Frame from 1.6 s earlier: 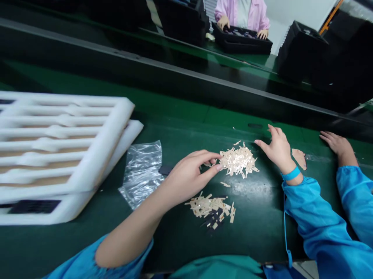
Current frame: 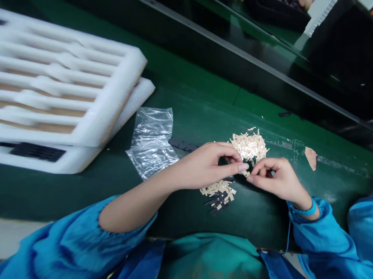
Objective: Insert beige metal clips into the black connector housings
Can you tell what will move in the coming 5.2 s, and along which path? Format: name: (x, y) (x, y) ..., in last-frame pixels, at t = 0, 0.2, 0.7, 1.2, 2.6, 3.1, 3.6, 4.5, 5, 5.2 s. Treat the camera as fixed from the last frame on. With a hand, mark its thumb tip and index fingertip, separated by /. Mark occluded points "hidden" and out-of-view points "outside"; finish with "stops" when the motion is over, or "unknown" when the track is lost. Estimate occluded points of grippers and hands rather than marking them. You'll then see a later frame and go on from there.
small beige and black clip: (245, 173) (249, 164) (246, 168) (250, 160) (249, 162) (250, 163) (250, 164) (257, 168) (258, 160) (259, 159)
left hand: (245, 166)/(241, 171) (247, 159)/(243, 169) (246, 159)/(241, 165) (245, 159)/(251, 163) (244, 164)/(247, 168) (244, 166)/(248, 170) (244, 166)/(248, 171) (250, 167)/(248, 176) (246, 158)/(242, 166) (238, 151)/(232, 158)
right hand: (246, 178)/(251, 181) (247, 169)/(252, 172) (245, 173)/(244, 177) (251, 165)/(247, 167) (252, 164)/(248, 169) (254, 167)/(249, 172) (254, 168)/(249, 173) (256, 169)/(256, 170) (257, 157)/(260, 161) (257, 158)/(258, 158)

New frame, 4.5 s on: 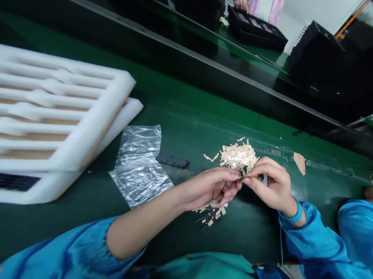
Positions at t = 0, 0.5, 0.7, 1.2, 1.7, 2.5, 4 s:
small beige and black clip: (242, 178) (244, 170) (246, 169) (243, 170) (245, 171) (241, 180) (237, 166)
left hand: (240, 177)/(238, 187) (235, 169)/(232, 177) (228, 162)/(223, 170) (240, 172)/(242, 178) (242, 173)/(244, 176) (248, 174)/(242, 181) (231, 171)/(233, 151)
right hand: (245, 179)/(245, 180) (246, 167)/(249, 170) (247, 168)/(248, 168) (244, 169)/(246, 167) (245, 170)/(248, 172) (240, 179)/(245, 181) (240, 164)/(242, 167)

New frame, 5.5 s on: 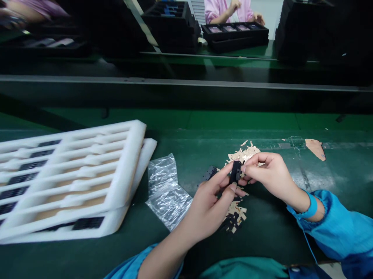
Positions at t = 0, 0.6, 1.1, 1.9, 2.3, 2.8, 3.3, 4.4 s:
right hand: (243, 171)/(245, 172) (239, 171)/(245, 171) (238, 171)/(244, 171) (240, 168)/(244, 168) (233, 174)/(243, 177) (235, 173)/(243, 177) (235, 174)/(243, 177) (237, 177)/(249, 184)

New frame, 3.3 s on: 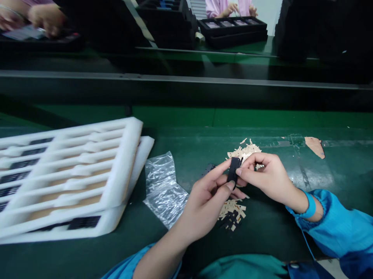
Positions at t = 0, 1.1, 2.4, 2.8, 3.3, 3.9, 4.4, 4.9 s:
black connector housing: (234, 170) (233, 175) (231, 185) (231, 190) (234, 190) (253, 128) stops
small beige and black clip: hidden hidden hidden hidden hidden hidden (243, 209) (243, 194)
left hand: (232, 182)/(236, 157) (235, 177)/(243, 160) (235, 179)/(253, 173) (237, 188)/(252, 190) (243, 184)/(248, 192) (227, 179)/(226, 160) (239, 211)/(240, 207) (240, 208)/(240, 197)
right hand: (234, 172)/(242, 175) (236, 175)/(248, 182) (247, 168)/(254, 173) (243, 184)/(253, 170) (240, 193)/(245, 183) (265, 139)/(274, 122) (250, 212)/(249, 213) (246, 198)/(248, 201)

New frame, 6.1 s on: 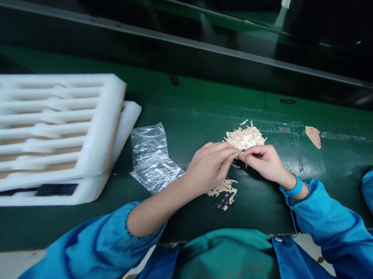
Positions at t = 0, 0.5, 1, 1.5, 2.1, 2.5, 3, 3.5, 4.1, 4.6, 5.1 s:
small beige and black clip: (240, 156) (243, 157) (240, 155) (240, 155) (241, 155) (241, 155) (223, 138) (235, 155) (236, 152) (238, 156) (238, 157)
left hand: (232, 155)/(241, 156) (235, 149)/(234, 154) (236, 155)/(237, 160) (237, 158)/(238, 163) (238, 159)/(238, 163) (237, 158)/(239, 164) (222, 141)/(223, 145) (232, 158)/(235, 158) (233, 153)/(237, 153) (236, 159)/(240, 161) (241, 155)/(238, 162)
right hand: (241, 157)/(239, 163) (245, 161)/(244, 166) (244, 159)/(243, 163) (244, 158)/(240, 162) (244, 159)/(239, 162) (247, 156)/(241, 160) (235, 156)/(238, 141) (238, 162)/(237, 172) (235, 159)/(233, 159) (241, 156)/(242, 158) (236, 161)/(240, 163)

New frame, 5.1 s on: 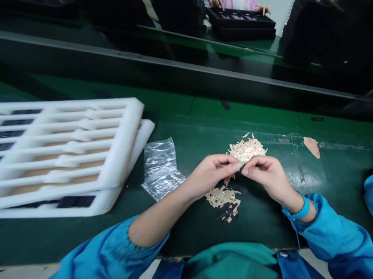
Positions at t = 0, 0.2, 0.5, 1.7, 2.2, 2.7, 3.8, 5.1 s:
left hand: (244, 166)/(242, 172) (247, 166)/(241, 176) (247, 162)/(238, 176) (239, 167)/(239, 160) (238, 178)/(241, 154) (237, 179)/(242, 155) stops
right hand: (240, 172)/(243, 173) (240, 172)/(243, 173) (242, 171)/(244, 172) (243, 167)/(247, 168) (243, 164)/(245, 168) (243, 165)/(245, 167) (241, 166)/(245, 168) (240, 168)/(246, 168)

